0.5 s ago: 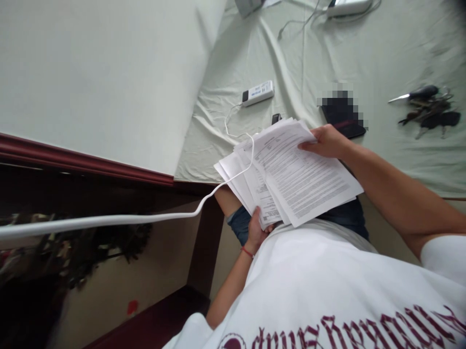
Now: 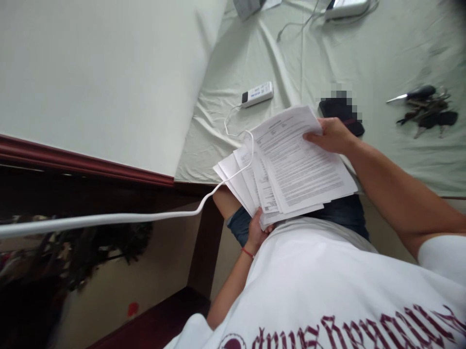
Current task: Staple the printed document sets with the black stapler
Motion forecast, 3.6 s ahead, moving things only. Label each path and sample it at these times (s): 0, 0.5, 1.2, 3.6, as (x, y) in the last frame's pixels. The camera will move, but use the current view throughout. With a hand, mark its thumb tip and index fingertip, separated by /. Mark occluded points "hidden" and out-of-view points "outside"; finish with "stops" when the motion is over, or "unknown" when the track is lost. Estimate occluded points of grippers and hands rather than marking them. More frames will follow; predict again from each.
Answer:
stack of printed documents: (288, 168) (285, 168) (283, 167) (279, 180)
left hand: (263, 205)/(269, 207) (261, 212)/(261, 210) (259, 212)/(258, 209) (267, 212)/(267, 214)
right hand: (305, 137)/(304, 136) (303, 139)/(304, 138) (303, 139)/(305, 137) (293, 149)/(297, 151)

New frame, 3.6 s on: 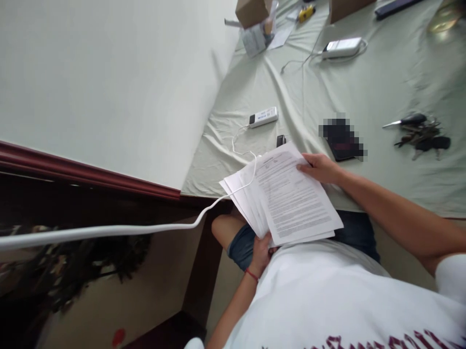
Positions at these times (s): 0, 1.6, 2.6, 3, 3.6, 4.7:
stack of printed documents: (284, 197) (278, 190) (277, 183) (283, 180) (284, 181) (279, 184)
right hand: (298, 167)/(301, 169) (303, 166)/(314, 165) (305, 156)/(312, 159) (308, 151)/(309, 153) (311, 150)/(312, 149) (300, 161)/(303, 161)

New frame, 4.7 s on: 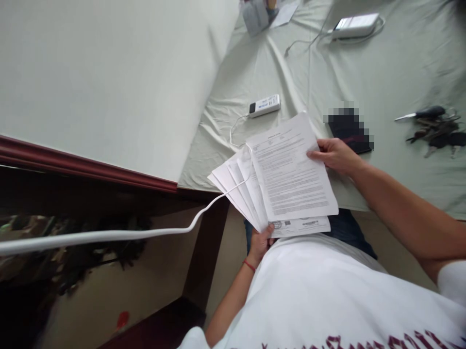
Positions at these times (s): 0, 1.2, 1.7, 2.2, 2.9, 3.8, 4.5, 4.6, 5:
left hand: (276, 223)/(273, 232) (268, 219)/(270, 226) (270, 220)/(270, 223) (270, 220)/(270, 220) (273, 222)/(270, 220) (276, 225)/(269, 232) (267, 220)/(269, 221) stops
right hand: (304, 156)/(306, 155) (306, 162)/(307, 164) (306, 162)/(304, 159) (305, 161)/(303, 158) (311, 154)/(308, 150) (301, 164)/(301, 160) (306, 162)/(305, 159) (304, 167)/(303, 165) (305, 164)/(302, 164)

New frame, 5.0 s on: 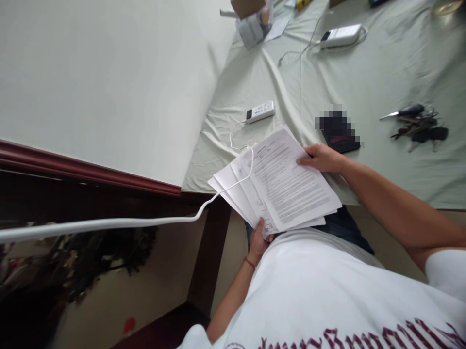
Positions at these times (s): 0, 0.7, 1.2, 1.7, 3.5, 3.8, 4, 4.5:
stack of printed documents: (279, 182) (284, 173) (283, 174) (282, 173) (281, 181) (281, 179) (283, 183) (285, 186)
right hand: (298, 163)/(295, 164) (306, 151)/(305, 149) (305, 152)/(303, 151) (303, 152)/(302, 152) (299, 159)/(303, 158) (300, 157)/(305, 157) (300, 161)/(302, 163) (301, 155)/(303, 157)

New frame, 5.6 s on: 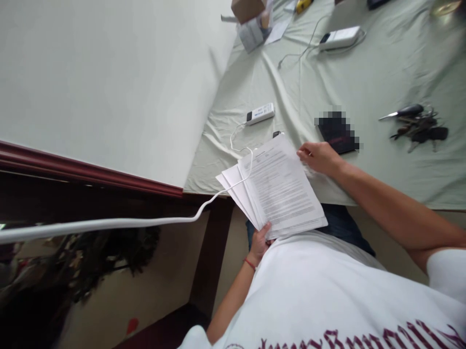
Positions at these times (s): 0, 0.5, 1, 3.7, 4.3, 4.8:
stack of printed documents: (278, 188) (284, 192) (291, 190) (279, 156) (288, 190) (306, 205)
left hand: (271, 222)/(270, 217) (279, 229)/(281, 219) (280, 230)/(286, 235) unknown
right hand: (297, 155)/(297, 157) (289, 171)/(290, 169) (304, 173)/(309, 177) (286, 153)/(288, 143) (296, 169)/(299, 174) (309, 169)/(312, 177)

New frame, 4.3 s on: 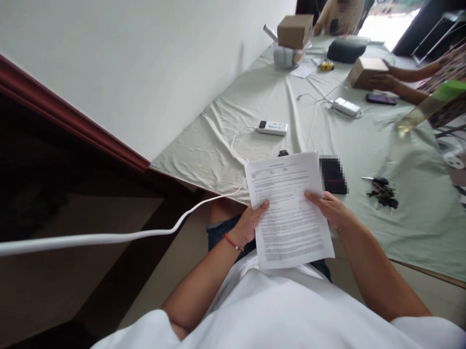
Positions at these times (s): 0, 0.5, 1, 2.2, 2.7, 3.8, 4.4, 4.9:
stack of printed documents: (289, 209) (298, 228) (288, 222) (289, 223) (287, 224) (290, 224) (292, 219) (291, 218)
black stapler: (283, 154) (283, 154) (283, 154) (272, 163) stops
left hand: (271, 201)/(273, 198) (275, 208)/(280, 216) (267, 225)/(271, 232) (264, 222)/(268, 227) (262, 223)/(268, 226) (264, 219)/(269, 223) (269, 216)/(271, 221) (268, 225)/(272, 224)
right hand: (303, 194)/(300, 199) (310, 197)/(310, 205) (304, 193)/(304, 202) (270, 164)/(271, 166) (269, 164)/(271, 164) (264, 155)/(270, 151) (261, 153)/(264, 150) (266, 157)/(264, 151)

